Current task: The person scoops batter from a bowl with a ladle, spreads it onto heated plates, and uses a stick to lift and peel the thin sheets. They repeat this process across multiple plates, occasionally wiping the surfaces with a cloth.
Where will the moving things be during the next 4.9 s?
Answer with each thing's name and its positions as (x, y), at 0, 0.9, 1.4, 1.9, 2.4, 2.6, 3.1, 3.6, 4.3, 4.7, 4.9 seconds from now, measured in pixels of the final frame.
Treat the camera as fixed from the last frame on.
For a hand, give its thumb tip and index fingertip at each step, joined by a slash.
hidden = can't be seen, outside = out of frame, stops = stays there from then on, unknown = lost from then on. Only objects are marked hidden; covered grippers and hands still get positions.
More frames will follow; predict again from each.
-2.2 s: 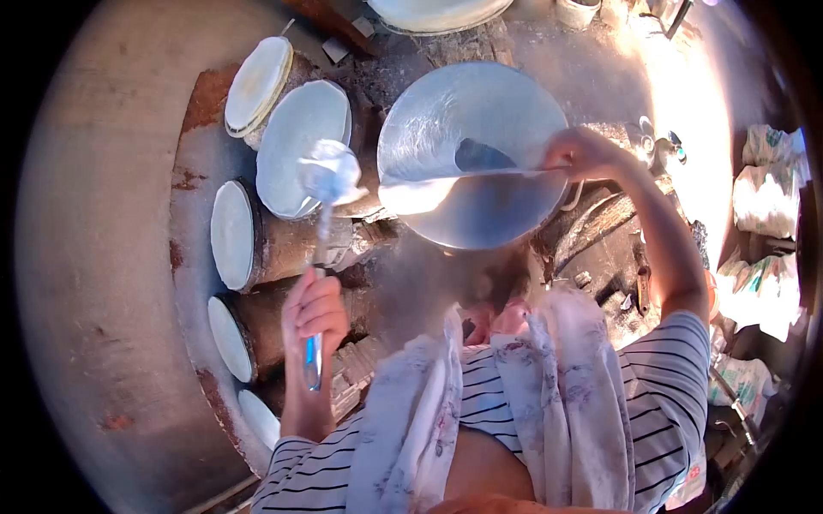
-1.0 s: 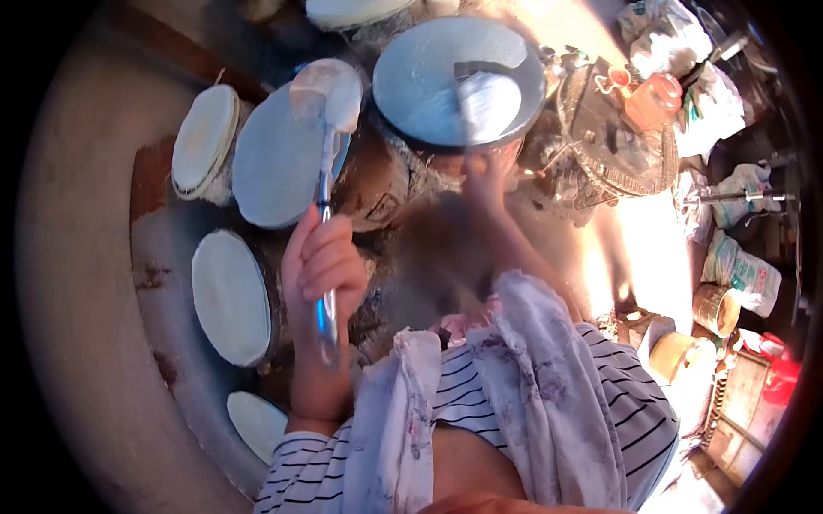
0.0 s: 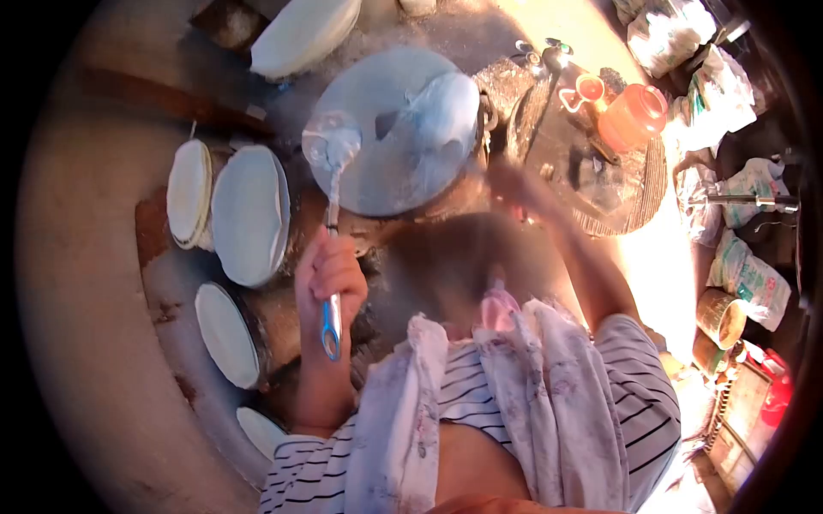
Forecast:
metal ladle: (333, 212) (337, 123) (320, 174) (359, 177) (289, 183) (303, 203) outside (541, 480) hidden hidden hidden
long flat spreading stick: (484, 135) (469, 91) (427, 106) (426, 177) (401, 163) (423, 127) (374, 374) (344, 444) (229, 430) (230, 440) (226, 449)
thin round white sheet: (262, 432) (262, 432) (262, 432) (262, 432) (262, 432) (262, 432) (262, 432) (262, 432) (278, 440) (276, 448) (269, 458)
left hand: (321, 231)/(316, 261) (326, 140)/(321, 168) (318, 177)/(314, 198) (370, 173)/(371, 190) (290, 201)/(296, 231) (302, 214)/(306, 240) outside (541, 491)/(535, 489) outside (305, 478)/(301, 480) (282, 442)/(275, 449)
right hand: (491, 189)/(488, 183) (527, 144)/(513, 126) (484, 125)/(471, 116) (453, 221)/(449, 200) (472, 181)/(463, 171) (507, 172)/(500, 167) (409, 328)/(395, 330) (355, 442)/(342, 438) (238, 413)/(236, 409) (233, 428)/(231, 426) (230, 442)/(228, 440)

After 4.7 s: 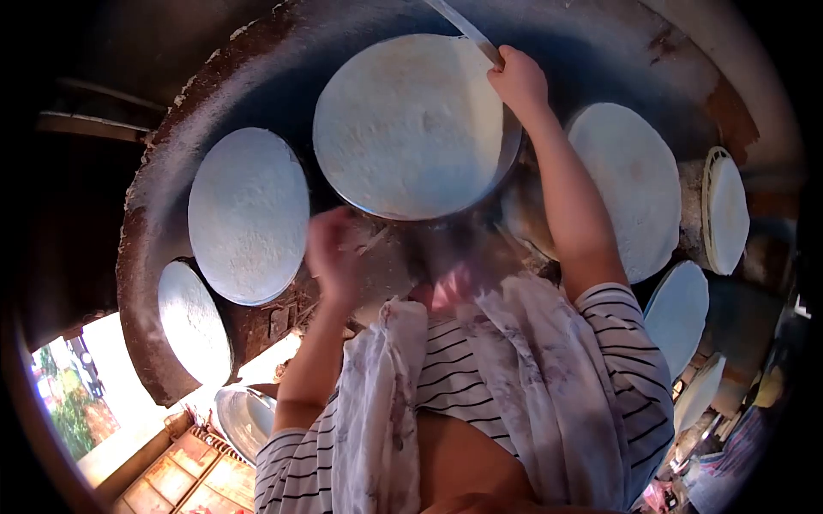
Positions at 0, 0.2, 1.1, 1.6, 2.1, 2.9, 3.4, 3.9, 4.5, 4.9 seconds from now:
long flat spreading stick: (465, 28) (452, 10) (716, 153) (699, 222) (712, 236) (768, 240) (756, 261) (755, 275) (720, 310) (747, 321)
thin round white sheet: (409, 126) (396, 121) (599, 97) (625, 196) (637, 197) (734, 157) (717, 206) stops
thin round white sheet: (676, 319) (676, 319) (676, 319) (676, 319) (676, 319) (676, 319) (676, 319) (676, 319) (665, 329) (683, 345)
left hand: (350, 227)/(343, 213) (450, 214)/(440, 192) (559, 169)/(576, 167) (599, 271)/(618, 262) (634, 252)/(644, 253) unknown
right hand: (496, 68)/(499, 61) (473, 40)/(474, 31) (692, 152)/(693, 157) (673, 264)/(673, 267) (684, 273)/(681, 284) (748, 247)/(743, 251) (734, 266)/(733, 269) (735, 284)/(734, 290) (702, 343)/(701, 344) (715, 371)/(719, 371)

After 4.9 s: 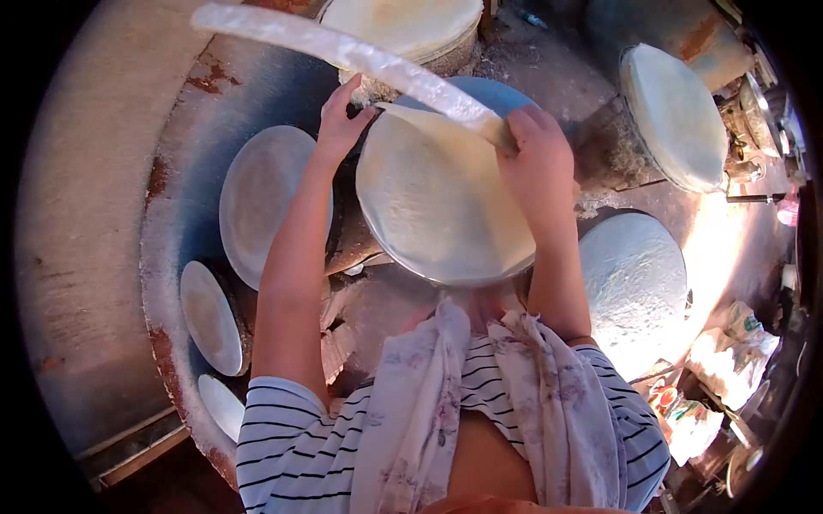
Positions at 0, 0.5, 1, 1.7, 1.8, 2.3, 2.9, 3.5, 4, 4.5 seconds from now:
long flat spreading stick: (379, 64) (467, 64) (566, 86) (657, 125) (634, 118) (675, 137) (753, 161) (596, 273) (298, 374) (328, 501)
thin round white sheet: (445, 193) (438, 194) (453, 174) (477, 142) (472, 160) (547, 113) (683, 121) (677, 117) stops
left hand: (373, 108)/(360, 82) (350, 125)/(344, 110) unknown
right hand: (509, 143)/(511, 131) (504, 114)/(514, 107) unknown

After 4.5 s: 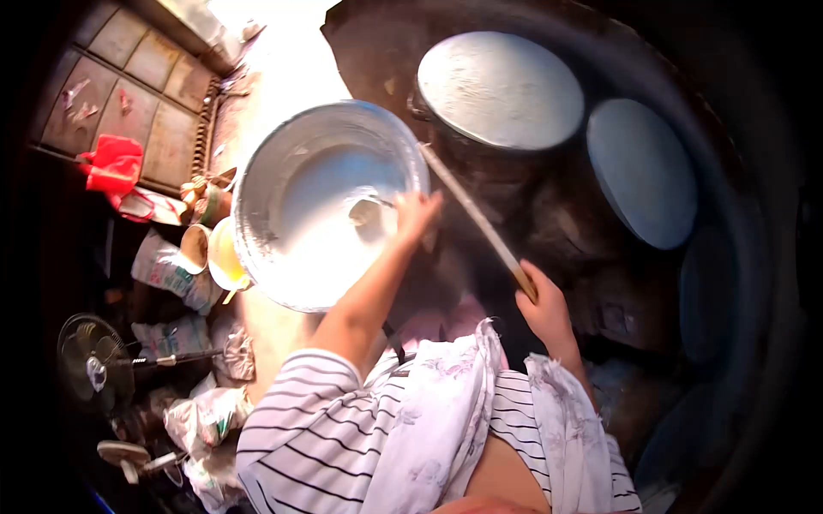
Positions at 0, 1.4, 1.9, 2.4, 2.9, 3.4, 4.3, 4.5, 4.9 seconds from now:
metal ladle: (382, 206) (347, 191) (138, 148) (308, 179) (740, 364) (726, 352) (731, 271) (727, 260) (715, 255)
long flat spreading stick: (478, 221) (385, 218) (262, 112) (395, 226) (679, 353) (700, 367) (726, 330) (722, 341) (728, 313)
left hand: (431, 198)/(420, 201) (348, 197)/(339, 214) (142, 159)/(144, 194) (307, 181)/(283, 200) (738, 357)/(730, 363) (725, 354)/(725, 352) (718, 277)/(730, 269) (714, 266)/(727, 258) (707, 266)/(714, 252)
right hand: (522, 286)/(523, 270) (398, 261)/(401, 240) (304, 206)/(294, 162) (407, 292)/(410, 271) (615, 395)/(634, 394) (666, 377)/(675, 378) (697, 352)/(707, 345) (694, 355)/(705, 350) (706, 336)/(712, 328)

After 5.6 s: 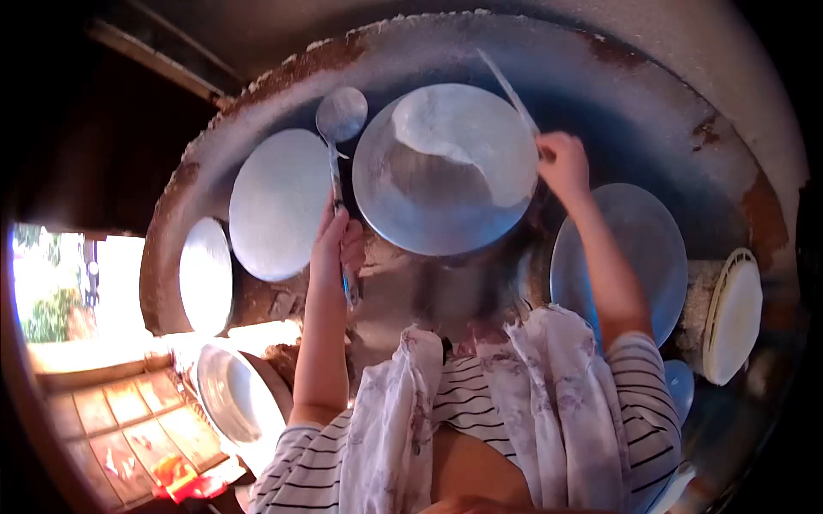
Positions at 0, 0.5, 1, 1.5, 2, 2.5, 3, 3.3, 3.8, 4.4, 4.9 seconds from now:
metal ladle: (337, 190) (340, 208) (322, 211) (306, 236) (378, 270) (294, 240) (225, 288) (235, 284) (323, 262) (430, 227) (407, 255)
long flat spreading stick: (512, 98) (439, 126) (418, 151) (442, 171) (468, 191) (433, 241) (399, 268) (396, 273) (460, 277) (525, 234) (464, 256)
left hand: (341, 207)/(337, 182) (336, 222)/(337, 231) (321, 236)/(318, 215) (313, 248)/(309, 226) (391, 302)/(376, 271) (301, 269)/(310, 241) (231, 303)/(230, 300) (242, 314)/(242, 272) (328, 288)/(335, 246) (421, 228)/(417, 243) (419, 249)/(410, 269)
right hand: (529, 161)/(521, 150) (498, 153)/(485, 146) (487, 162)/(476, 157) (519, 169)/(500, 163) (555, 198)/(540, 189) (446, 292)/(446, 274) (385, 284)/(399, 274) (400, 315)/(408, 302) (475, 323)/(477, 306) (530, 284)/(536, 260) (470, 300)/(476, 283)

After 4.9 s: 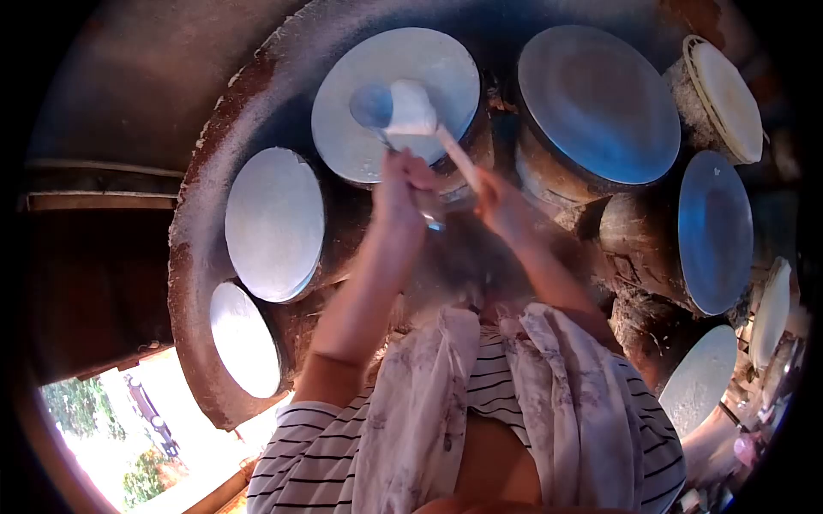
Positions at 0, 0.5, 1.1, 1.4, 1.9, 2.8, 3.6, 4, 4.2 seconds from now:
metal ladle: (393, 154) (314, 121) (668, 106) (677, 138) (635, 79) (559, 68) (579, 91) (566, 86) (563, 84)
long flat spreading stick: (453, 149) (404, 155) (683, 187) (677, 169) (689, 127) (665, 109) (645, 85) (643, 74) (618, 70)
left hand: (402, 145)/(404, 164) (296, 110)/(292, 142) (656, 92)/(643, 106) (672, 133)/(668, 144) (639, 98)/(635, 72) (563, 96)/(556, 67) (597, 117)/(572, 83) (588, 117)/(555, 83) (583, 116)/(553, 83)
right hand: (483, 185)/(480, 168) (474, 176)/(465, 160) (660, 232)/(674, 210) (651, 215)/(661, 198) (676, 183)/(681, 166) (674, 159)/(674, 144) (675, 122)/(669, 110) (678, 122)/(673, 111) (655, 116)/(648, 108)

